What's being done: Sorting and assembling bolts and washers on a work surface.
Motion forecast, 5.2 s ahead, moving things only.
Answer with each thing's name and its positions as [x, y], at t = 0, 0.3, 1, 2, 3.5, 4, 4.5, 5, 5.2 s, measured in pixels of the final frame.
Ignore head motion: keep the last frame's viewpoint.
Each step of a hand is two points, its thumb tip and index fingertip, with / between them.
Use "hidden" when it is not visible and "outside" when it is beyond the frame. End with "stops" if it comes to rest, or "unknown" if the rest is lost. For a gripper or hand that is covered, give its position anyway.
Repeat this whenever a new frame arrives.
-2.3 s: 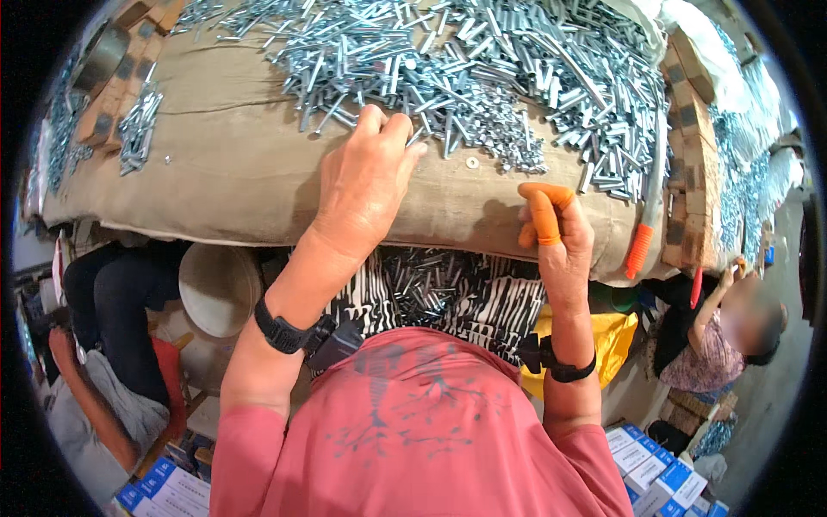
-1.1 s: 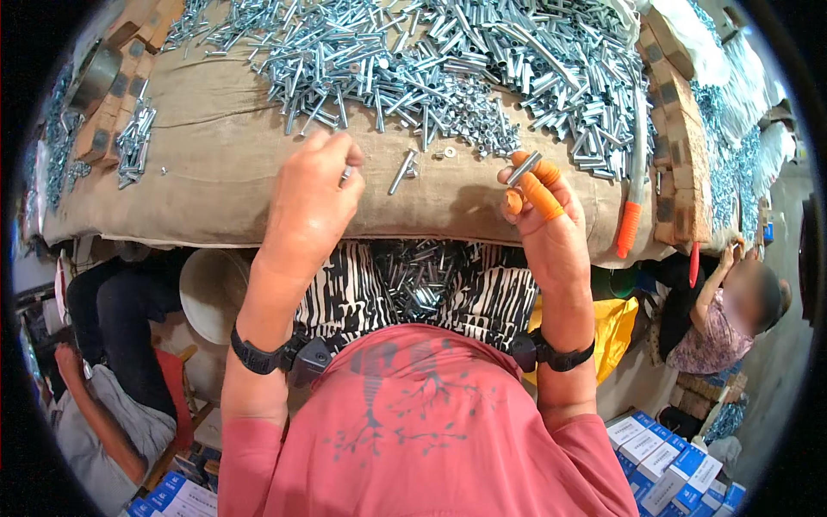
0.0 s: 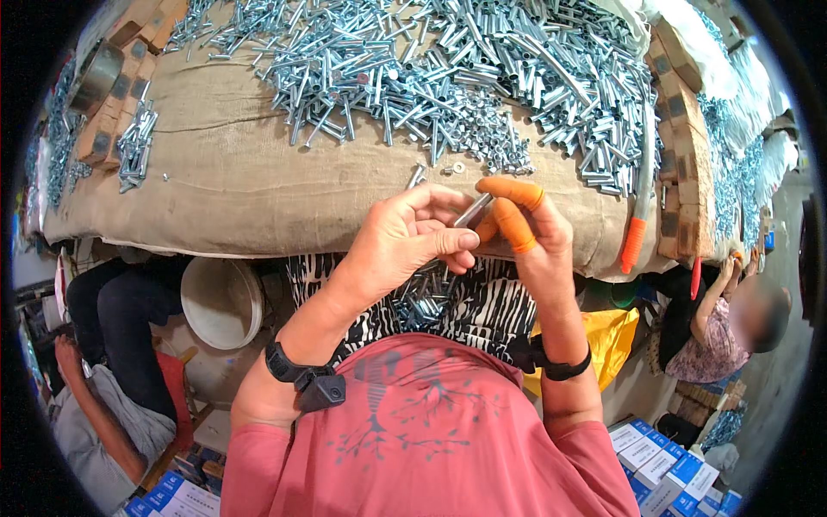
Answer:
metal sleeve tube: [473, 211] [459, 192] [481, 213] [492, 238] hidden hidden hidden hidden hidden
small metal nut: hidden hidden [505, 197] [513, 228] hidden hidden hidden hidden hidden
silver bolt: [415, 177] [415, 177] [415, 177] [415, 177] hidden [497, 220] hidden hidden hidden
metal sleeve tube: hidden hidden hidden hidden hidden [540, 190] [486, 212] [459, 193] [474, 206]
small metal nut: hidden hidden hidden hidden hidden hidden hidden [503, 166] [498, 188]
left hand: [464, 219]/[470, 208] [451, 211]/[451, 199] [464, 226]/[466, 224] [478, 251]/[478, 248] [423, 178]/[425, 170] [486, 236]/[490, 229] [473, 230]/[476, 222] [448, 209]/[444, 202] [461, 220]/[459, 216]
right hand: [497, 211]/[492, 186] [486, 183]/[484, 160] [511, 207]/[509, 185] [565, 207]/[520, 207] [567, 152]/[567, 134] [564, 192]/[547, 163] [509, 207]/[502, 184] [504, 180]/[513, 169] [510, 193]/[512, 175]

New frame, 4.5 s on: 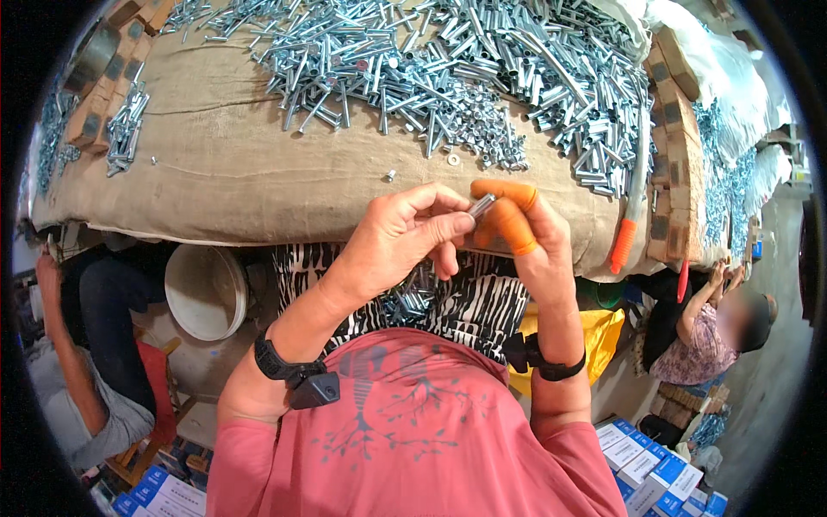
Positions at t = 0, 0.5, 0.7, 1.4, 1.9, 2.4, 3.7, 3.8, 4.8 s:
metal sleeve tube: [481, 206] [455, 185] [470, 199] [480, 227] [479, 228] [462, 208] hidden hidden hidden
small metal nut: hidden [499, 161] [493, 182] [499, 219] [501, 220] [478, 197] hidden hidden hidden
left hand: [468, 223]/[471, 215] [443, 201]/[439, 194] [456, 213]/[454, 209] [466, 236]/[461, 235] [463, 242]/[463, 237] [446, 219]/[441, 220] [410, 145]/[428, 133] [412, 143]/[429, 132] [450, 223]/[453, 219]
right hand: [504, 202]/[499, 178] [499, 175]/[509, 164] [505, 187]/[508, 170] [508, 213]/[499, 206] [547, 197]/[523, 195] [566, 223]/[504, 180] [535, 102]/[552, 86] [533, 101]/[550, 88] [495, 198]/[510, 151]

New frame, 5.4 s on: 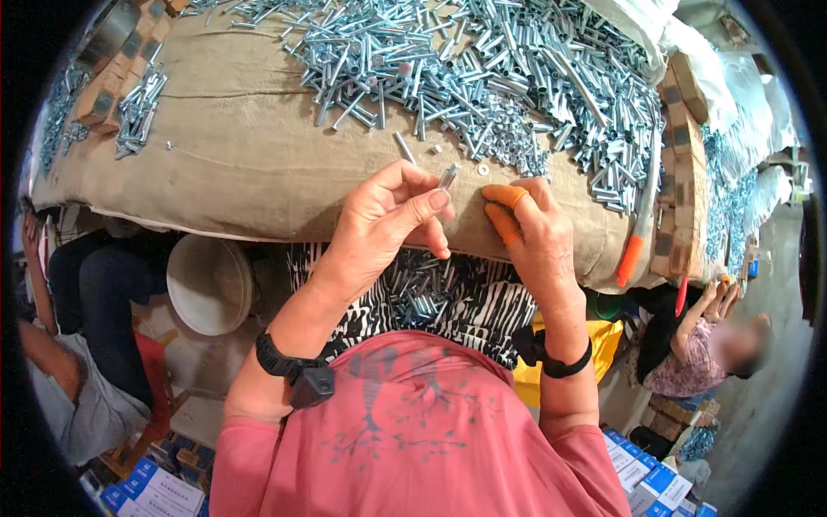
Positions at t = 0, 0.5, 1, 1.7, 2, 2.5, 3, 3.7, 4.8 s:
metal sleeve tube: [447, 178] [496, 218] [506, 231] [494, 212] [480, 205] hidden hidden hidden hidden
small metal nut: hidden [515, 210] [512, 207] [507, 203] [491, 196] hidden hidden hidden hidden
silver bolt: [404, 149] [404, 149] [404, 149] [404, 149] [404, 149] [402, 149] [451, 161] [510, 230] hidden
metal sleeve tube: hidden hidden hidden hidden hidden hidden [554, 157] [544, 211] [499, 223]
left hand: [438, 195]/[439, 190] [485, 233]/[486, 228] [497, 246]/[496, 244] [484, 230]/[482, 230] [473, 221]/[471, 224] [415, 156]/[391, 159] [449, 172]/[447, 172] [501, 247]/[499, 237] [483, 237]/[476, 230]
right hand: [500, 206]/[502, 190] [527, 216]/[521, 190] [530, 221]/[518, 208] [555, 262]/[519, 229] [541, 253]/[520, 206] [542, 175]/[532, 155] [568, 160]/[562, 140] [561, 217]/[557, 187] [536, 208]/[514, 192]

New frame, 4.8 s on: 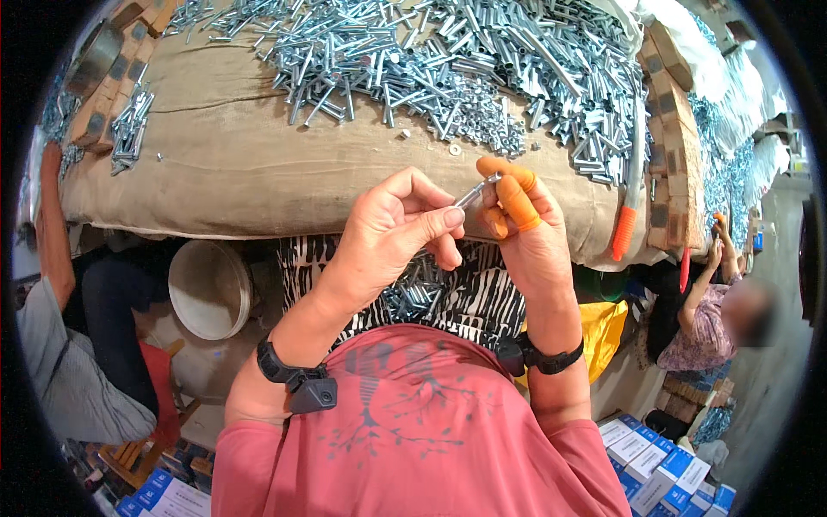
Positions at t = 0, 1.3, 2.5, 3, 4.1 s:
metal sleeve tube: [470, 196] [533, 200] [489, 198] [458, 266] hidden
small metal nut: [494, 178] hidden [507, 191] [472, 262] hidden
left hand: [454, 212]/[449, 206] [528, 212]/[516, 206] [470, 210]/[464, 206] [438, 272]/[430, 273] [385, 248]/[381, 213]
right hand: [509, 180]/[486, 166] [563, 197]/[544, 180] [569, 217]/[519, 190] [522, 252]/[519, 216] [504, 266]/[510, 250]

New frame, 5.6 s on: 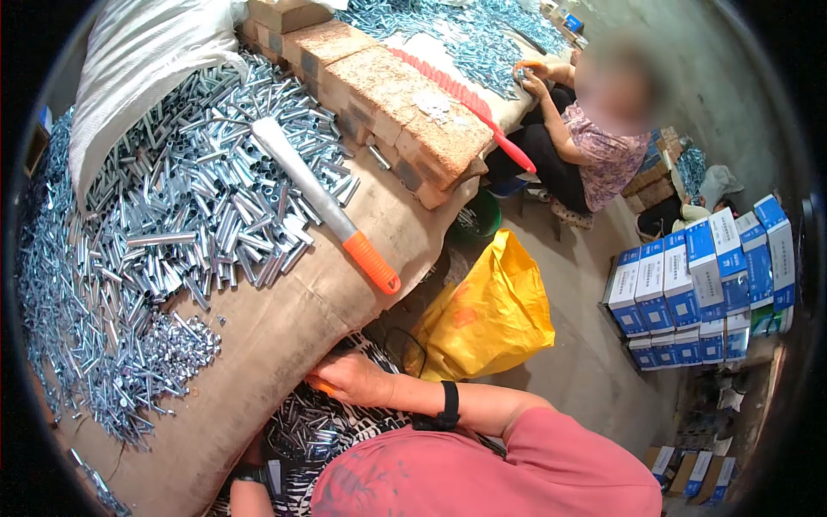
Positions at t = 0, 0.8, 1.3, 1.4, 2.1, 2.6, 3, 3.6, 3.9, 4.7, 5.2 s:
left hand: [279, 413]/[260, 395] [261, 420]/[240, 407] [262, 411]/[245, 400] [262, 415]/[244, 404] [245, 418]/[228, 406] [249, 405]/[236, 391] [268, 413]/[253, 398] [283, 400]/[270, 382] [269, 399]/[252, 383] [290, 399]/[274, 380] [276, 391]/[265, 371]

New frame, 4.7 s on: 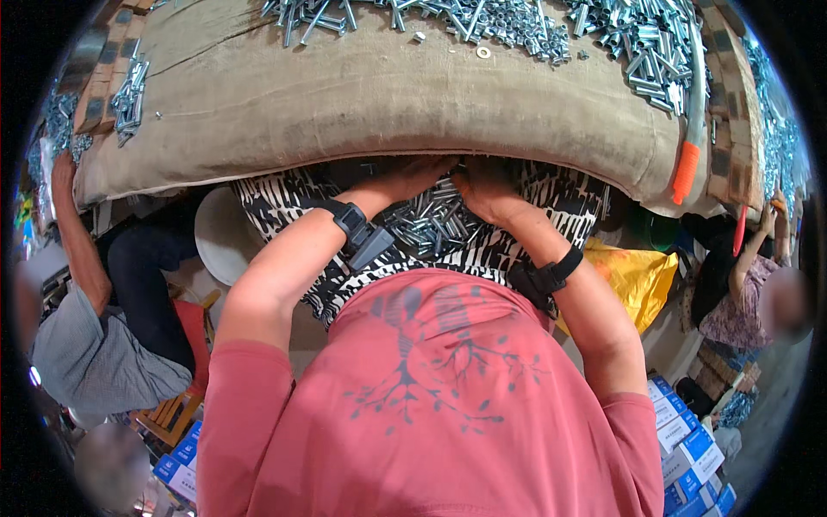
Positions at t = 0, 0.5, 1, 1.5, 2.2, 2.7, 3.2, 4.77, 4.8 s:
handful of silver bolts: hidden hidden hidden hidden hidden [269, 4] outside [513, 57] [513, 56]
left hand: [450, 169]/[458, 142] [457, 150]/[458, 127] [448, 175]/[455, 160] [388, 57]/[390, 55] outside [281, 5]/outside outside [500, 52]/[499, 38] [496, 45]/[497, 36]
right hand: [456, 174]/[462, 151] [451, 164]/[458, 144] [488, 206]/[489, 173] [589, 106]/[571, 72] [566, 93]/[564, 61] [561, 83]/[560, 51] [564, 85]/[563, 59] [548, 49]/[528, 37] [548, 49]/[528, 37]

